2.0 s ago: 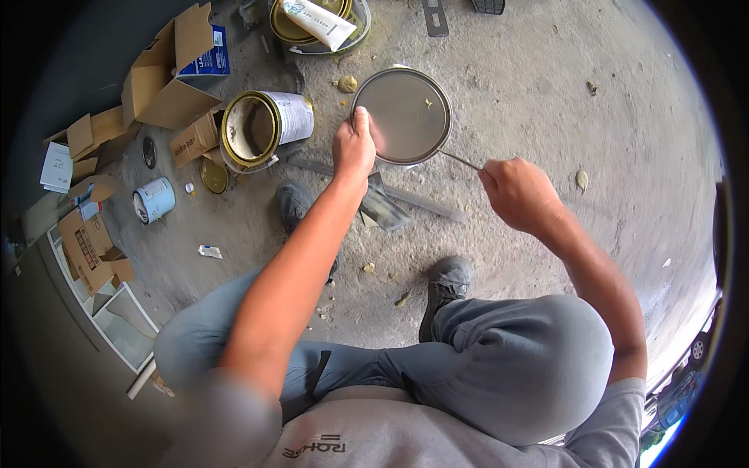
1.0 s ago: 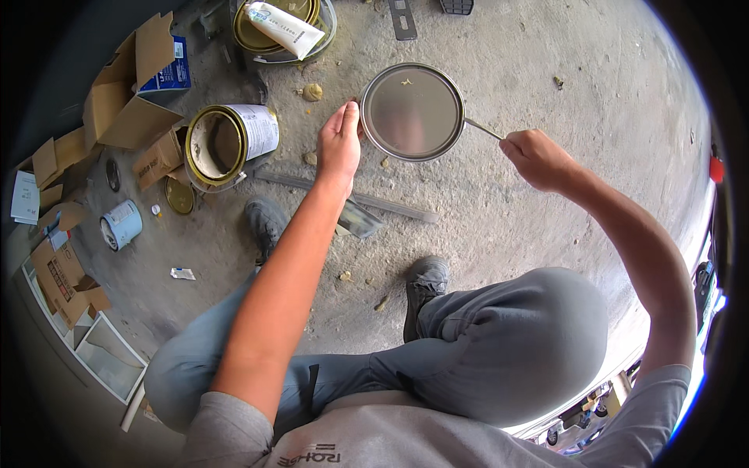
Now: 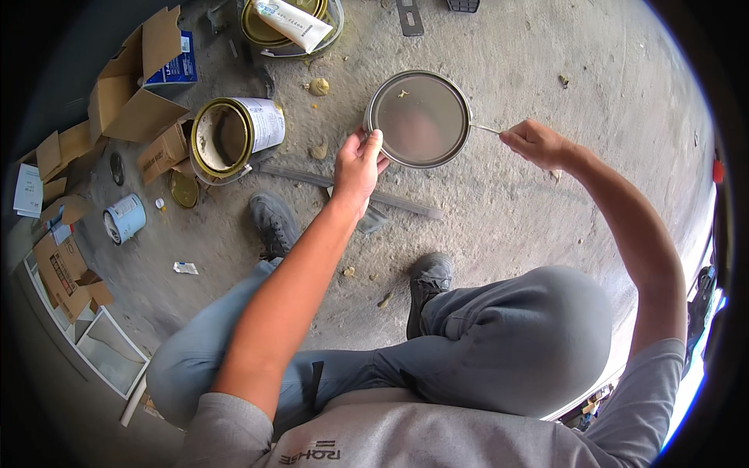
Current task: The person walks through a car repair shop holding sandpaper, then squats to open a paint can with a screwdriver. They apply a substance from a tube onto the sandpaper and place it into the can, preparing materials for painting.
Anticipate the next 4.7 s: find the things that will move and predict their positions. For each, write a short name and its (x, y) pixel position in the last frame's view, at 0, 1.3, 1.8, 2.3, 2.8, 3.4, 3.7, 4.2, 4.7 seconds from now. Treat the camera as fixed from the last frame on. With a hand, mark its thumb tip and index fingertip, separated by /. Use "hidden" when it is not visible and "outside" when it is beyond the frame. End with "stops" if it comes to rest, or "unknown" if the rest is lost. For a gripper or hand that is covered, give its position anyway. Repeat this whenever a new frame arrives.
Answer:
silver metal can of filler: (418, 121) (416, 121) (424, 118) (423, 117) (425, 120) (425, 119) (426, 118) (436, 104) (438, 104)
round silver can lid: (419, 119) (416, 118) (425, 116) (424, 115) (426, 116) (425, 115) (426, 114) (438, 101) (439, 101)
black-handled screwdriver: (496, 132) (496, 147) (504, 110) (506, 119) (505, 131) (501, 148) (499, 149) (504, 90) (515, 109)
left hand: (378, 130)/(377, 125) (377, 131)/(368, 116) (403, 152)/(385, 135) (401, 149)/(393, 133) (389, 134)/(393, 133) (390, 131)/(394, 132) (389, 131)/(394, 134) (460, 165)/(456, 158) (406, 116)/(408, 113)
right hand: (497, 137)/(523, 155) (511, 157)/(524, 170) (511, 111)/(535, 125) (511, 124)/(534, 137) (512, 133)/(534, 153) (507, 152)/(530, 171) (503, 155)/(525, 176) (509, 94)/(530, 122) (519, 116)/(542, 129)

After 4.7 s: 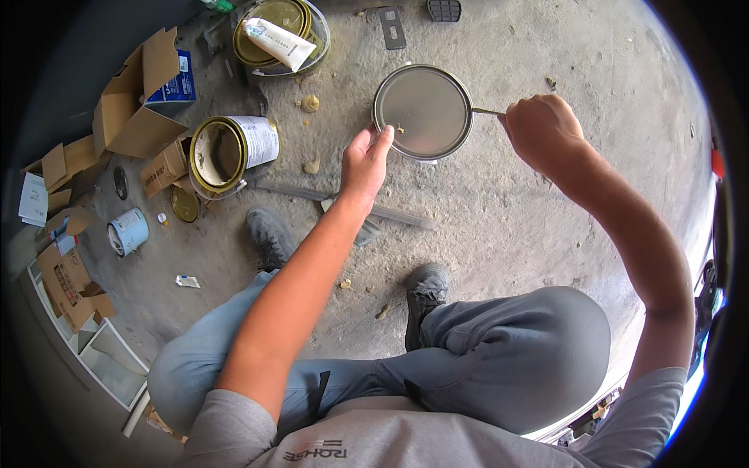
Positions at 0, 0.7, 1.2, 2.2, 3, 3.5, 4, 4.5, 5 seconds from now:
silver metal can of filler: (421, 115) (423, 115) (426, 117) (452, 130) (455, 132) (435, 128) stops
round silver can lid: (423, 111) (423, 111) (426, 113) (452, 127) (454, 127) (447, 136) (421, 125) (428, 131) (438, 136)
black-handled screwdriver: (499, 113) (495, 140) (496, 149) (513, 178) (512, 181) (498, 186) (500, 163) (490, 150) (500, 178)
left hand: (390, 128)/(393, 125) (383, 122)/(391, 126) (387, 124)/(402, 146) (398, 125)/(400, 128) (418, 127)/(417, 126) (489, 106)/(483, 109) (452, 83)/(452, 83) (447, 92)/(447, 92) (448, 97)/(451, 97)
right hand: (502, 120)/(527, 131) (503, 146)/(524, 168) (501, 153)/(520, 179) (516, 188)/(532, 209) (515, 189)/(529, 208) (494, 190)/(501, 206) (496, 170)/(506, 192) (484, 154)/(497, 177) (499, 184)/(503, 201)

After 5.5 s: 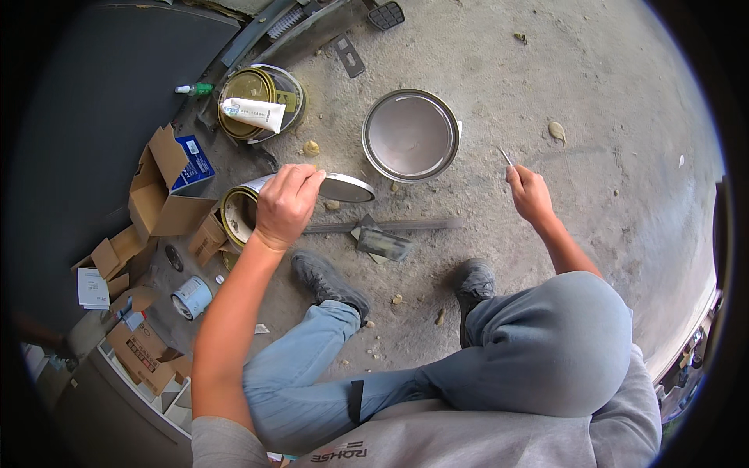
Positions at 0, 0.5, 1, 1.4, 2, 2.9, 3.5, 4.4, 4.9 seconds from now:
round silver can lid: (339, 187) (322, 187) (303, 203) stops
black-handled screwdriver: (510, 165) (499, 160) (488, 169) (488, 169) hidden hidden hidden hidden hidden
yellow-stained metal spreader sheet: (373, 236) (373, 236) (373, 236) (356, 253) (222, 301) (226, 290) (224, 277) (209, 295) (218, 321)
dark gray metal spreader sheet: (385, 243) (385, 243) (385, 243) (374, 256) (237, 288) (275, 219) (270, 203) (271, 362) (295, 266)
left hand: (315, 182)/(320, 174) (324, 219)/(323, 217) (380, 236)/(362, 220) (357, 256)/(353, 254) (195, 311)/(219, 293) (225, 322)/(221, 286) (213, 316)/(212, 272) (213, 319)/(202, 304) (223, 341)/(218, 332)
right hand: (509, 169)/(515, 182) (511, 171)/(507, 158) (508, 170)/(505, 145) (537, 81)/(519, 60) (259, 254)/(258, 254) (259, 205)/(262, 194) (249, 182)/(256, 175) (278, 359)/(273, 345) (272, 261)/(278, 241)

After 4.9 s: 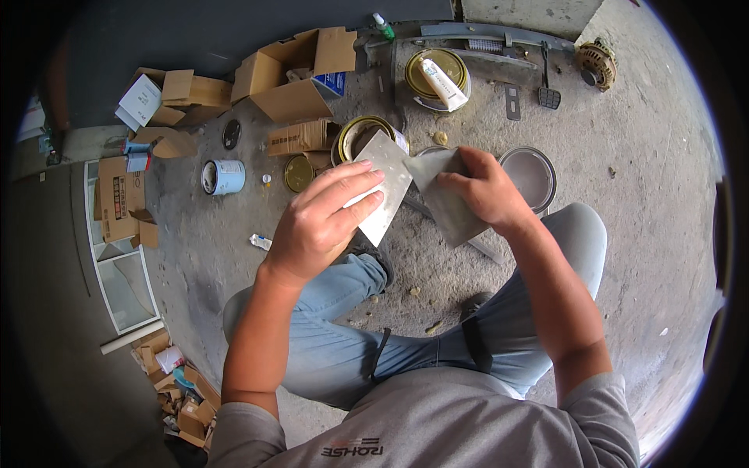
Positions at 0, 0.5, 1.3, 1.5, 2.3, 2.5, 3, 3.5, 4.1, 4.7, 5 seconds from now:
yellow-stained metal spreader sheet: (379, 187) (378, 194) (410, 254) (373, 221) (341, 216) (346, 223) (348, 222) (366, 223) (359, 210) (382, 216) (347, 193)
dark gray metal spreader sheet: (451, 197) (440, 135) (418, 205) (426, 205) (401, 198) (419, 218) (405, 187) (441, 192) (379, 205) (389, 183) (397, 200)
left hand: (358, 207)/(376, 195) (348, 191)/(355, 179) (392, 232)/(405, 214) (350, 218)/(352, 217) (338, 238)/(341, 217) (343, 241)/(350, 227) (340, 241)/(344, 229) (346, 217)/(352, 216) (353, 204)/(362, 204) (392, 219)/(364, 184) (350, 202)/(354, 196)
right hand: (438, 182)/(442, 174) (467, 132)/(451, 120) (418, 194)/(401, 191) (433, 185)/(432, 180) (417, 203)/(417, 194) (424, 214)/(426, 210) (425, 200)/(426, 197) (432, 196)/(429, 187) (389, 224)/(388, 212) (400, 196)/(406, 210) (417, 197)/(408, 183)

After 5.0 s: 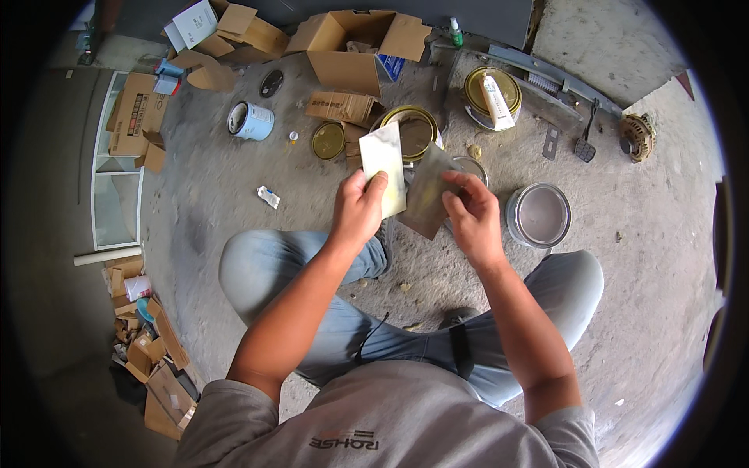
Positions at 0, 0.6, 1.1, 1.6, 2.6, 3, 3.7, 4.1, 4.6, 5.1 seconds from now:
yellow-stained metal spreader sheet: (384, 170) (538, 281) (537, 291) (486, 245) (509, 249) (502, 241) (535, 186) (547, 169) (494, 150) (488, 141)
dark gray metal spreader sheet: (429, 192) (621, 323) (561, 362) (610, 246) (538, 221) (553, 218) (610, 225) (635, 213) (563, 172) (551, 134)
left hand: (386, 179)/(390, 175) (547, 298)/(542, 266) (538, 299)/(539, 291) (480, 225)/(489, 229) (498, 227)/(514, 229) (492, 221)/(505, 224) (513, 158)/(522, 161) (507, 134)/(529, 141) (463, 122)/(483, 126) (448, 112)/(457, 128)
right hand: (451, 194)/(446, 179) (623, 330)/(631, 318) (581, 356)/(579, 353) (624, 262)/(626, 251) (541, 220)/(534, 213) (559, 215)/(554, 205) (634, 259)/(635, 246) (645, 234)/(651, 213) (614, 240)/(612, 227) (583, 195)/(579, 182)

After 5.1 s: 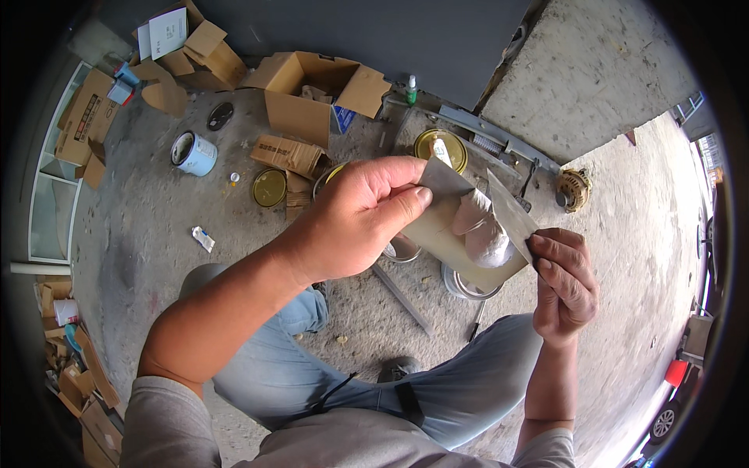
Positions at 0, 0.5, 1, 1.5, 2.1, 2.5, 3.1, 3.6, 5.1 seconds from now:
yellow-stained metal spreader sheet: (461, 227) (474, 226) (467, 218) (455, 213) (456, 218) (457, 225) (460, 258) (481, 256) (470, 281)
dark gray metal spreader sheet: (514, 218) (553, 208) (541, 216) (534, 224) (514, 209) (535, 213) (508, 270) (516, 281) (481, 296)
left hand: (427, 197)/(433, 212) (425, 187)/(446, 179) (420, 183)/(439, 171) (410, 176)/(432, 163) (417, 183)/(437, 172) (420, 188)/(439, 185) (434, 217)/(455, 211) (457, 241)/(463, 241) (277, 226)/(276, 234)
right hand: (536, 268)/(535, 260) (580, 244)/(585, 212) (568, 263)/(577, 234) (555, 258)/(556, 236) (545, 254)/(543, 222) (561, 225)/(560, 197) (509, 254)/(500, 245) (522, 295)/(521, 289) (547, 317)/(537, 305)

